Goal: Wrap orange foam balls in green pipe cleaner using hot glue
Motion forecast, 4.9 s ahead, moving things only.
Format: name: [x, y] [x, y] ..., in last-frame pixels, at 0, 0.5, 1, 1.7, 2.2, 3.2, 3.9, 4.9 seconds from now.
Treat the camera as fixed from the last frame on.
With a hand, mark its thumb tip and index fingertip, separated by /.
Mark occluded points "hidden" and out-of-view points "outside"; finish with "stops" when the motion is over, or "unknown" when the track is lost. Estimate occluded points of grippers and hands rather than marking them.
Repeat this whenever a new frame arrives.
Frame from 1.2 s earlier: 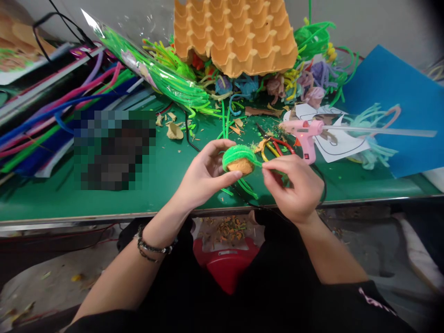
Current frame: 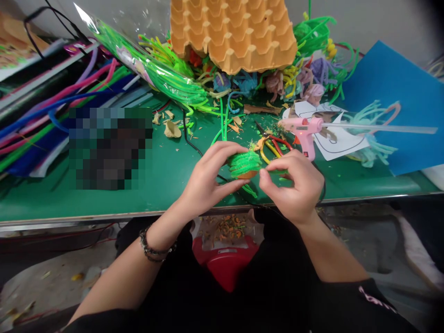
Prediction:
orange ball wrapped in green pipe cleaners: [244, 166] [246, 167] [245, 164] [244, 164] [242, 161] [244, 163] [242, 172] [241, 185]
left hand: [248, 178]/[248, 153] [248, 177]/[254, 155] [252, 182]/[247, 150] [251, 181]/[247, 150] [246, 175]/[245, 148] [250, 180]/[246, 150] [233, 154]/[252, 163] [238, 180]/[252, 175]
right hand: [262, 167]/[266, 175] [264, 167]/[267, 177] [271, 170]/[267, 171] [266, 169]/[259, 172] [268, 173]/[267, 168] [266, 168]/[261, 172] [263, 168]/[261, 171] [261, 176]/[254, 181]

